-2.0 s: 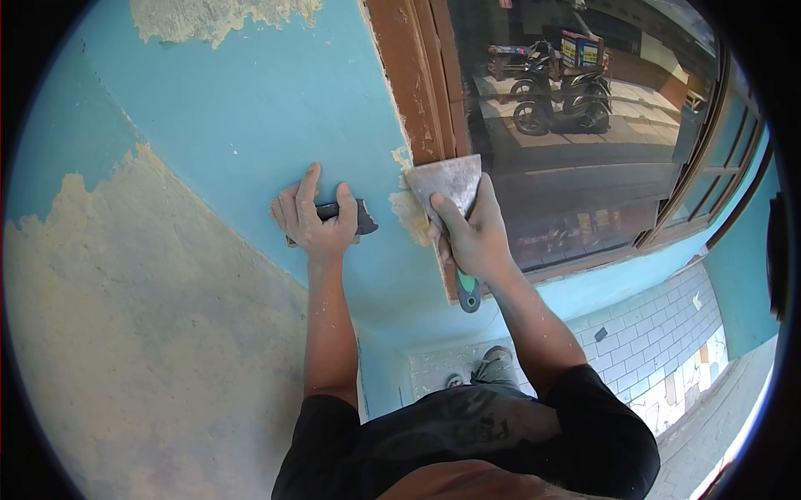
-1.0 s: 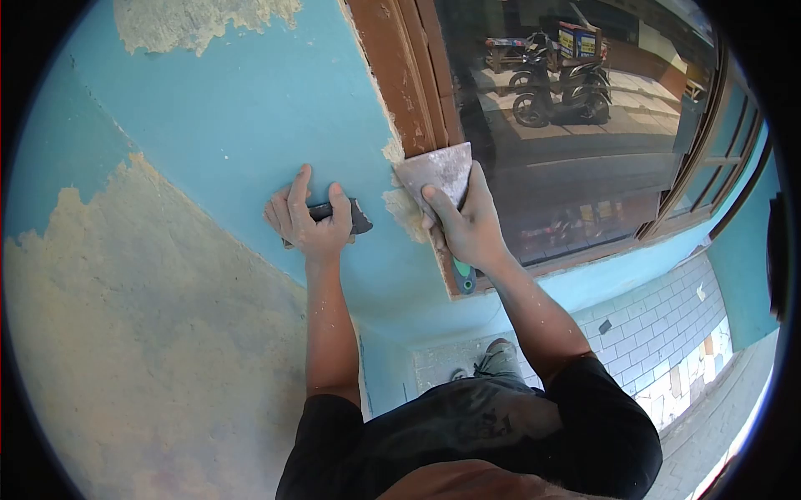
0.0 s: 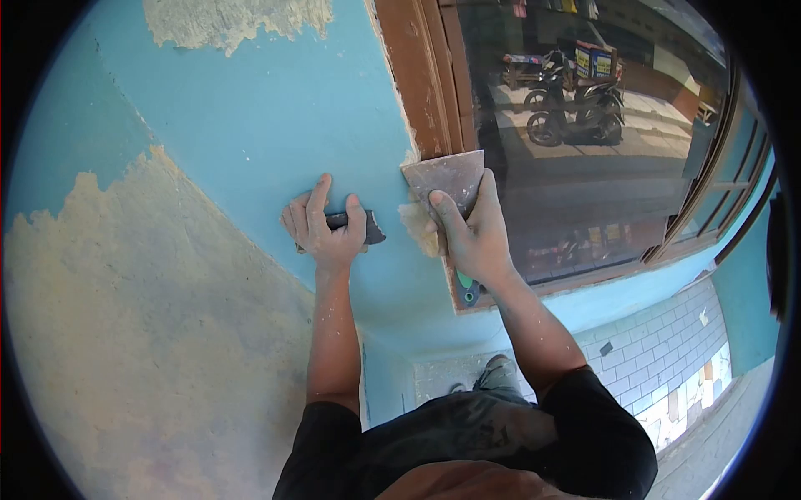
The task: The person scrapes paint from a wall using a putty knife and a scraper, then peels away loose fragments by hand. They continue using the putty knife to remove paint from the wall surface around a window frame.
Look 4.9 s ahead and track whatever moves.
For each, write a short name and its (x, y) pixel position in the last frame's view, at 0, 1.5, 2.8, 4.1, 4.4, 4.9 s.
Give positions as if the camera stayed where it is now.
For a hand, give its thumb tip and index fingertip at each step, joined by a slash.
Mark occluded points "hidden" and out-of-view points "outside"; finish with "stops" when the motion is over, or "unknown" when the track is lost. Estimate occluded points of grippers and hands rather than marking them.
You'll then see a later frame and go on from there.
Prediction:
putty knife with green and grey handle: (453, 194) (435, 149) (440, 157) (446, 157) (446, 144) (442, 131)
folded dark sandpaper: (344, 225) (299, 179) stops
left hand: (353, 194)/(325, 177) (314, 125)/(292, 98) stops
right hand: (437, 193)/(452, 187) (413, 145)/(435, 143) (420, 155)/(441, 152) (423, 152)/(443, 151) (421, 139)/(442, 140) (420, 133)/(438, 133)

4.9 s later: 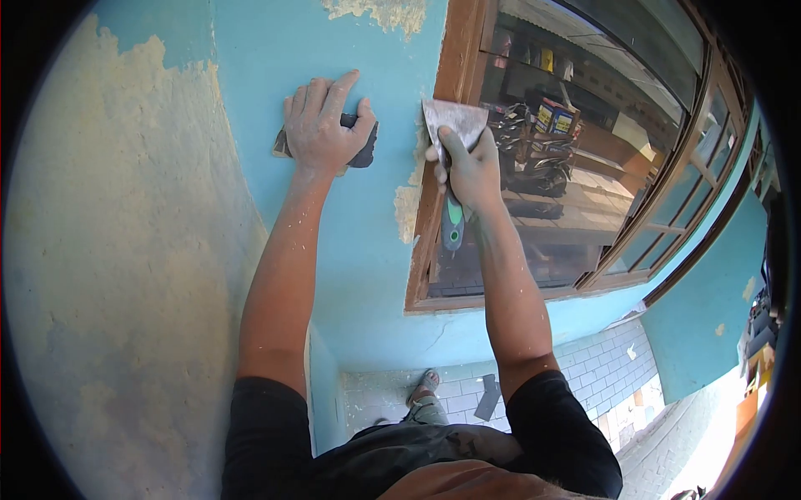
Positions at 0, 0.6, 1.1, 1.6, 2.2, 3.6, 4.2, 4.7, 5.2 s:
putty knife with green and grey handle: (457, 134) (456, 154) (459, 125) (448, 164) (445, 185) (437, 207) (439, 190) (443, 211) (442, 195)
right hand: (442, 131)/(451, 135) (441, 146)/(451, 152) (447, 119)/(456, 125) (432, 157)/(445, 159) (432, 180)/(443, 179) (425, 204)/(437, 199) (428, 189)/(439, 189) (432, 203)/(442, 204) (430, 193)/(442, 194)

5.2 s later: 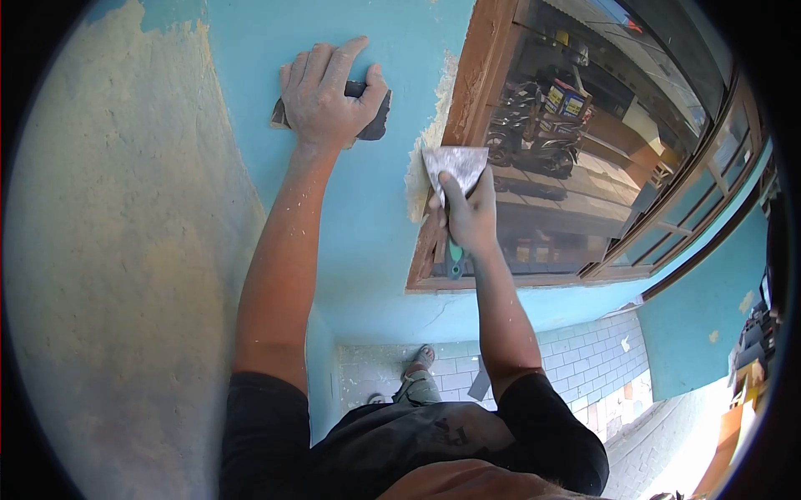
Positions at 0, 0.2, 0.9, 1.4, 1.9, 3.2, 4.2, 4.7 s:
putty knife with green and grey handle: (457, 175) (455, 178) (465, 148) (466, 152) (463, 120) (440, 185) (433, 212) (428, 204)
right hand: (444, 172)/(457, 174) (441, 175)/(454, 174) (451, 144)/(461, 144) (449, 148)/(459, 148) (448, 121)/(461, 122) (426, 179)/(440, 184) (420, 210)/(436, 213) (415, 204)/(433, 204)

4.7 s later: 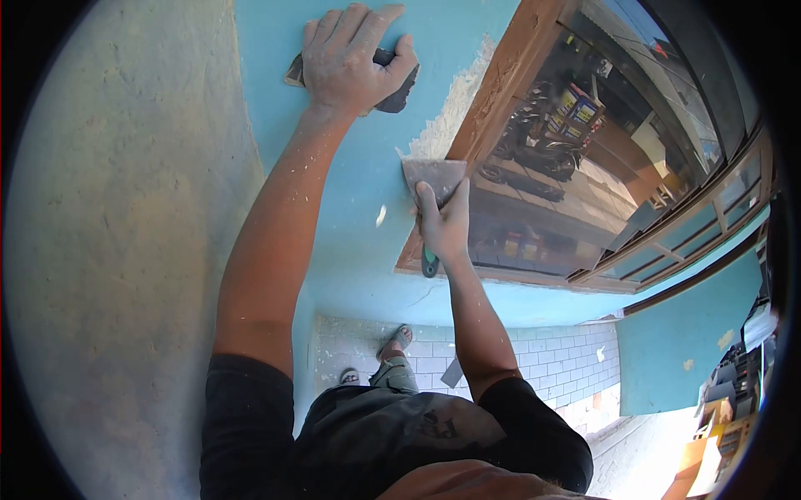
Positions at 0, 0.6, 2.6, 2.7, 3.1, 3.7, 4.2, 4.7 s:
putty knife with green and grey handle: (436, 186) (432, 187) hidden (470, 390) (481, 408) (495, 367) (483, 436) (483, 359)
folded dark sandpaper: (363, 79) (361, 77) hidden (362, 145) (365, 301) (338, 322) (341, 295) (411, 302)

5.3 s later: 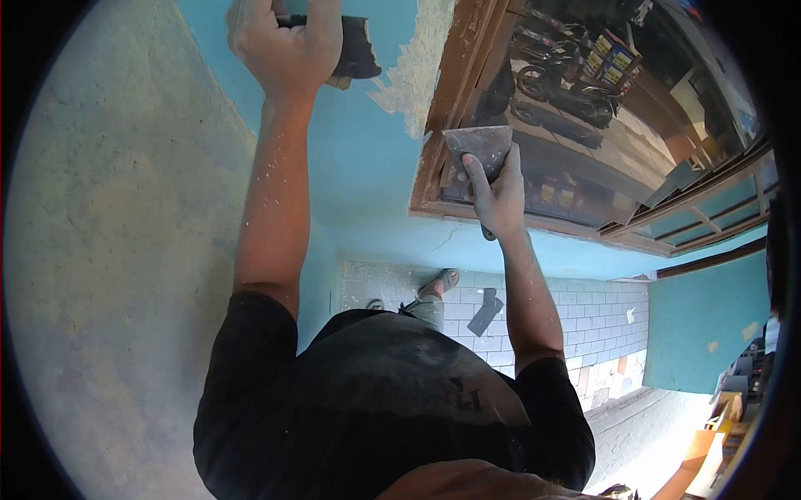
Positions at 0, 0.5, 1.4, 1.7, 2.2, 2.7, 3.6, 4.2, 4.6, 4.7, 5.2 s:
putty knife with green and grey handle: (482, 159) (468, 165) (450, 154) (451, 160) (439, 146) (437, 133) (439, 134) (439, 142) (430, 119) (422, 101) (456, 106)
folded dark sandpaper: (338, 50) (335, 5) (339, 13) (336, 17) (317, 19) (316, 15) stops
right hand: (469, 158)/(486, 156) (456, 162)/(472, 160) (438, 154)/(460, 162) (431, 152)/(452, 158) (423, 143)/(443, 141) (420, 133)/(441, 128) (423, 129)/(444, 129) (425, 134)/(441, 134) (416, 112)/(436, 112) (411, 106)/(433, 105) (435, 104)/(452, 102)

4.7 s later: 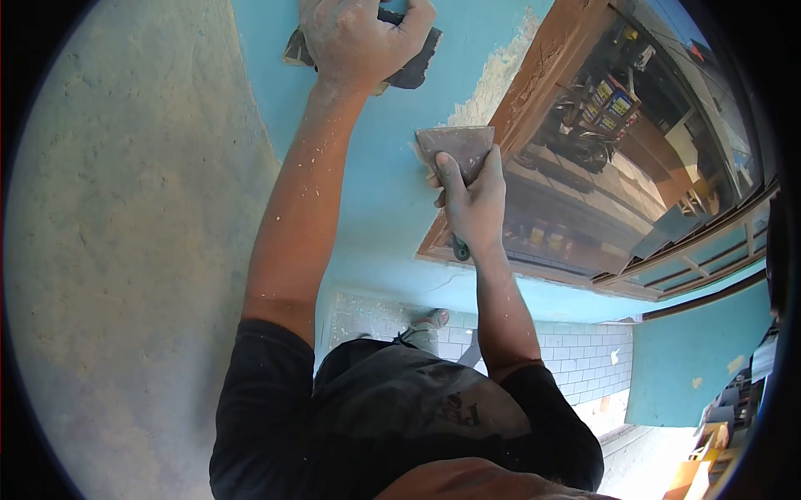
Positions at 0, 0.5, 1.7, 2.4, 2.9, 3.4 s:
putty knife with green and grey handle: (458, 157) (490, 167) (528, 116) (478, 171) (446, 165) (608, 148)
folded dark sandpaper: (378, 51) (381, 49) (376, 50) (444, 261) (413, 255) (402, 106)
left hand: outside outside outside (460, 169)/(461, 161) (417, 154)/(425, 154) outside
right hand: (448, 161)/(466, 162) (473, 163)/(485, 162) (514, 102)/(531, 110) (497, 176)/(510, 139) (462, 218)/(425, 198) (568, 151)/(590, 111)

